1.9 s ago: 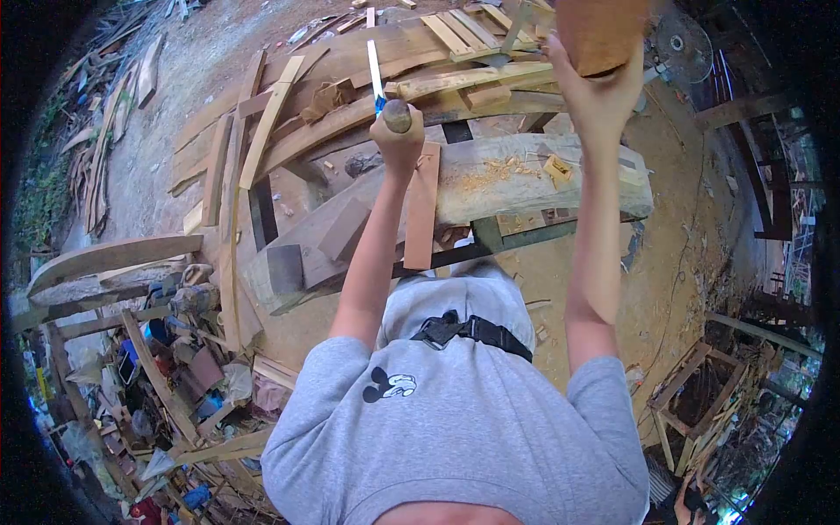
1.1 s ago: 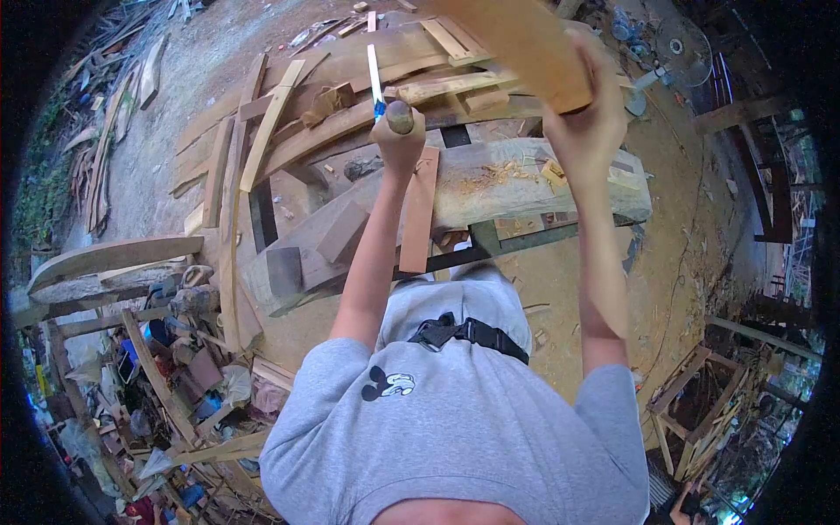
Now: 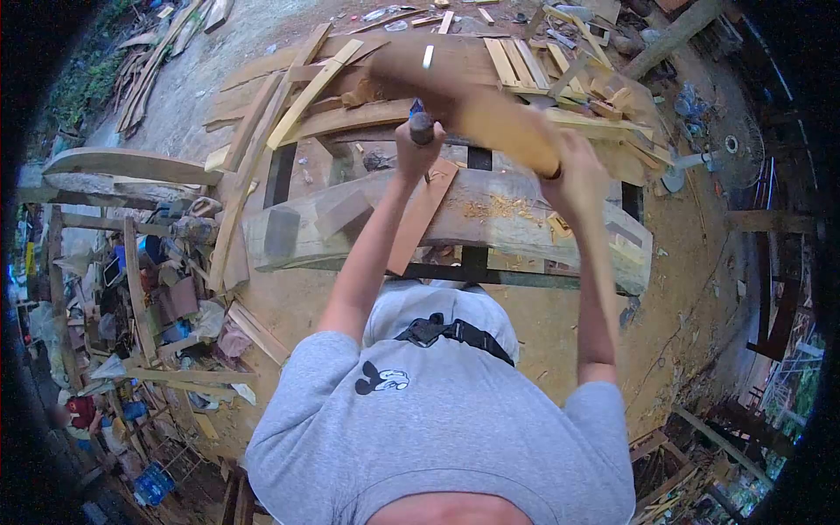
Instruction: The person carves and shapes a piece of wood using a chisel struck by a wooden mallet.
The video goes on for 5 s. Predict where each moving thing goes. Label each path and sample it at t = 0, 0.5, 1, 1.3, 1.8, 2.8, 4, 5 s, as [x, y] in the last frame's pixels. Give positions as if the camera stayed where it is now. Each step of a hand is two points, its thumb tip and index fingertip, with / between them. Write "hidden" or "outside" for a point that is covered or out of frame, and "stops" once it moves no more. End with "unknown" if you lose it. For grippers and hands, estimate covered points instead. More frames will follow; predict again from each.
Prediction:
chisel with dark wooden handle: [420, 130] [442, 129] [446, 124] [438, 132] [440, 134] [419, 134] [381, 142] [397, 143]
thick reddish-brown wooden mallet block: [472, 112] [502, 110] [494, 110] [464, 126] [495, 104] [518, 102] [472, 191] [473, 190]
left hand: [438, 124]/[430, 136] [459, 130]/[454, 126] [460, 129]/[456, 121] [456, 130]/[451, 128] [455, 133]/[448, 138] [437, 127]/[429, 136] [364, 111]/[360, 121] [400, 114]/[392, 124]
right hand: [547, 164]/[549, 119] [547, 194]/[556, 143] [539, 198]/[558, 147] [522, 196]/[522, 143] [566, 176]/[572, 126] [555, 186]/[572, 140] [469, 245]/[493, 223] [467, 247]/[493, 223]

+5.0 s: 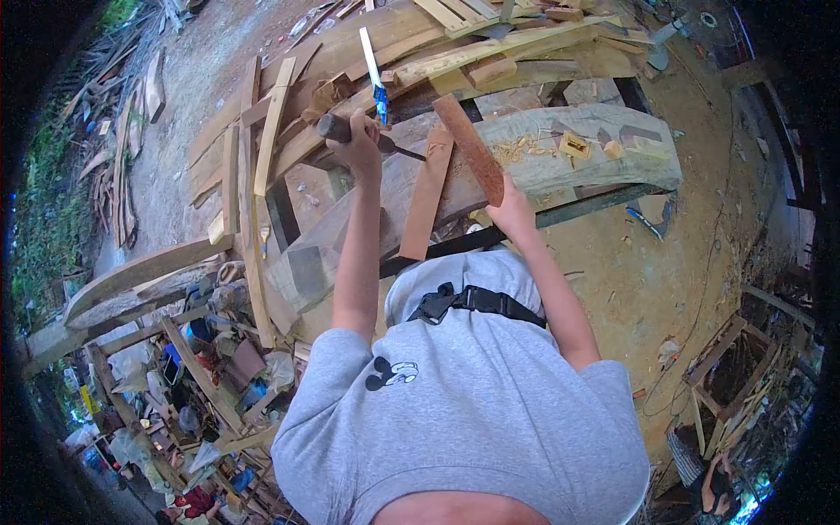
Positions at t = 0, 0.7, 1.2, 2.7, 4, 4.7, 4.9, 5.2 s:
chisel with dark wooden handle: [370, 139] [384, 130] [390, 123] [407, 111] [394, 117] [404, 111] stops
thick reddish-brown wooden mallet block: [471, 148] [471, 148] [471, 149] [552, 14] [599, 11] outside [450, 63] [652, 4]
left hand: [358, 110]/[355, 123] [388, 101]/[382, 110] [404, 98]/[394, 108] [426, 98]/[417, 113] [411, 106]/[406, 119] [418, 102]/[415, 111] stops
right hand: [490, 208]/[506, 173] [492, 205]/[507, 172] [491, 208]/[505, 172] [494, 72]/[531, 15] [530, 68]/[568, 22] [575, 67]/[579, 9] [541, 92]/[556, 48] [554, 44]/[587, 21]

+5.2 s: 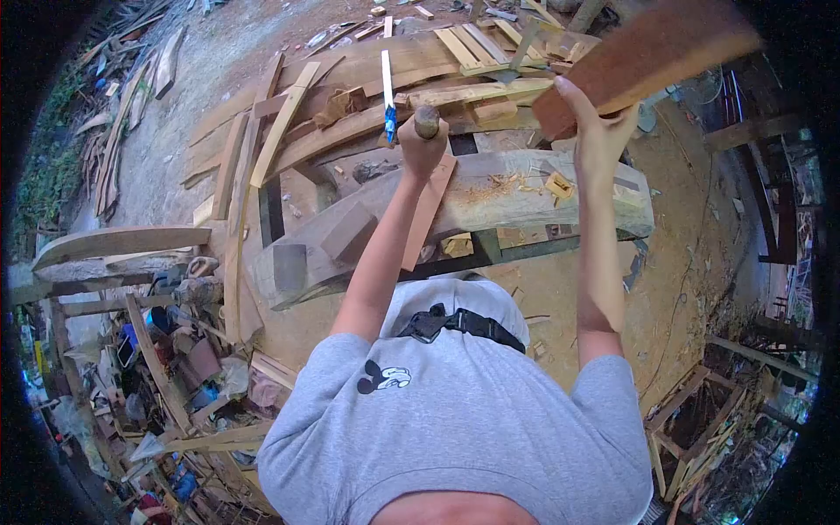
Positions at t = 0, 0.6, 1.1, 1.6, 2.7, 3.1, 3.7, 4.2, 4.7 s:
chisel with dark wooden handle: [427, 123] [426, 135] [424, 118] [429, 121] [389, 131] [372, 146] [372, 145] [370, 155] [411, 200]
thick reddish-brown wooden mallet block: [643, 59] [453, 110] [469, 92] [473, 172] [464, 187] [465, 186] [469, 187] [496, 173] [504, 179]
left hand: [439, 120]/[433, 127] [443, 119]/[436, 127] [442, 116]/[438, 121] [445, 117]/[439, 119] [383, 105]/[377, 114] [351, 119]/[350, 128] [350, 118]/[349, 125] [372, 125]/[368, 143] [390, 153]/[392, 171]
right hand: [568, 81]/[593, 69] [537, 123]/[555, 84] [562, 147]/[545, 101] [484, 222]/[499, 191] [483, 236]/[498, 206] [484, 238]/[499, 207] [483, 235]/[496, 208] [499, 221]/[522, 196] [471, 225]/[503, 191]

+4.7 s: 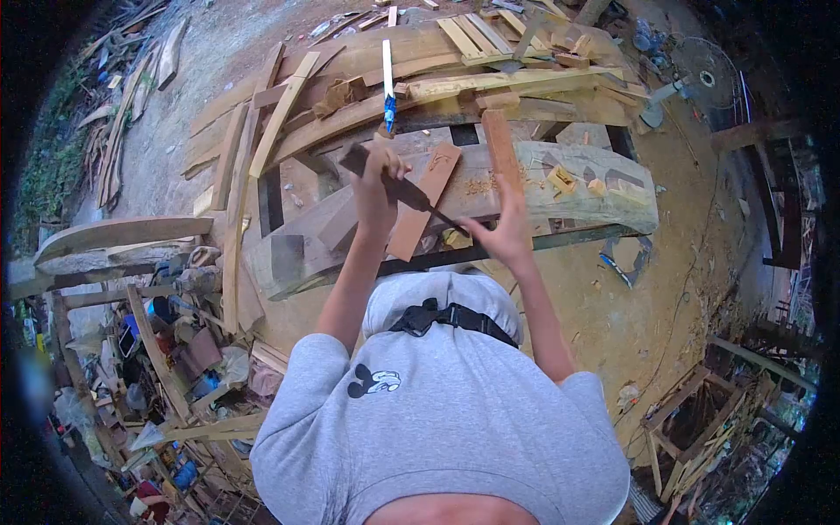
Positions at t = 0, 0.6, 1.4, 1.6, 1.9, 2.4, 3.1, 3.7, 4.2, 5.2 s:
chisel with dark wooden handle: [404, 192] [554, 189] [533, 198] [543, 199] [535, 215] [494, 194] [438, 227] [427, 211] [432, 218] [428, 208]
flat orange plank with carved notch: [423, 202] [424, 198] [418, 180] [417, 194] [420, 205] [404, 207] [412, 228] stops
left hand: [382, 143]/[385, 161] [433, 205]/[416, 183] [426, 201]/[415, 167] [422, 207]/[401, 181] [422, 202]/[409, 197] [411, 218]/[408, 216] [392, 215]/[428, 216] stops
right hand: [468, 217]/[501, 183] [540, 209]/[540, 206] [512, 217]/[513, 213] [524, 216]/[526, 209] [520, 200]/[525, 201] [502, 181]/[519, 197] [425, 234]/[436, 237] [407, 210]/[419, 212] [409, 214]/[421, 221] [408, 216]/[418, 221]

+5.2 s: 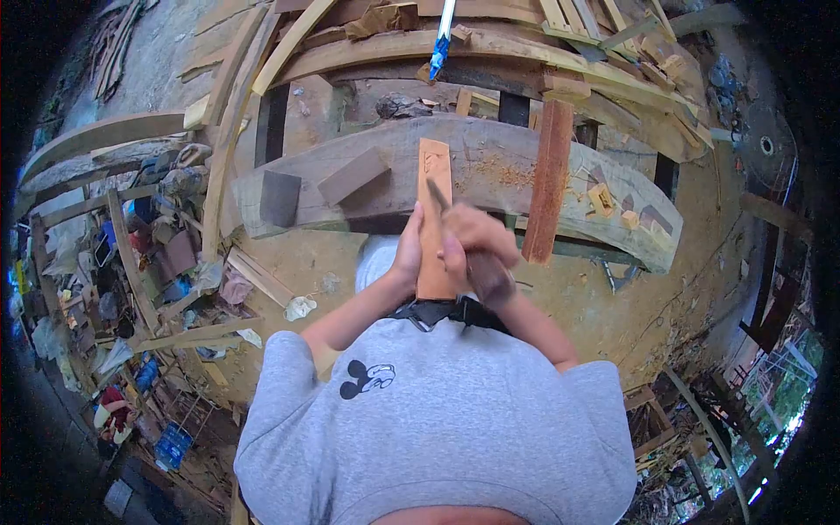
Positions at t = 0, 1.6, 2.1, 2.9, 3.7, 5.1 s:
chisel with dark wooden handle: [467, 240] [445, 250] [428, 255] [488, 224] [427, 254] [404, 248]
left hand: [417, 201]/[452, 207] [456, 200]/[483, 201] [453, 245]/[445, 265] [417, 202]/[451, 229] [412, 205]/[453, 223] [411, 208]/[433, 219]
right hand: [441, 243]/[451, 252] [431, 267]/[443, 259] [418, 294]/[413, 280] [484, 213]/[490, 228] [410, 298]/[417, 285] [396, 291]/[390, 278]

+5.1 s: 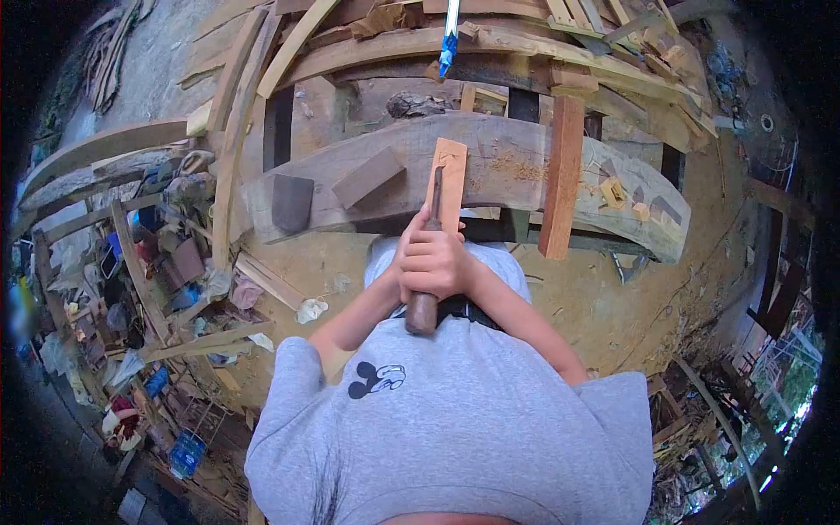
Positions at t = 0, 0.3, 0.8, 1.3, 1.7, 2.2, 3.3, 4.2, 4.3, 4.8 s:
chisel with dark wooden handle: [428, 249] [459, 241] [518, 168] [441, 243] [450, 239] [489, 238] hidden hidden hidden hidden
flat orange plank with carved notch: [442, 213] [440, 221] [447, 222] [449, 212] [445, 212] [450, 220] [488, 206] [509, 233] [508, 233] [496, 223]
left hand: [430, 208]/[453, 218] [428, 203]/[454, 219] [434, 204]/[465, 226] [431, 193]/[455, 211] [432, 197]/[464, 215] [431, 198]/[466, 220] [484, 243]/[490, 225] [503, 269]/[499, 263] [503, 269]/[498, 263] [495, 259]/[501, 242]
right hand: [421, 293]/[415, 280] [440, 250]/[450, 246] [513, 142]/[523, 149] [429, 262]/[423, 235] [427, 257]/[439, 250] [471, 223]/[485, 225] [513, 183]/[567, 137] [542, 184]/[597, 155] [540, 182]/[592, 153] [520, 174]/[570, 126]

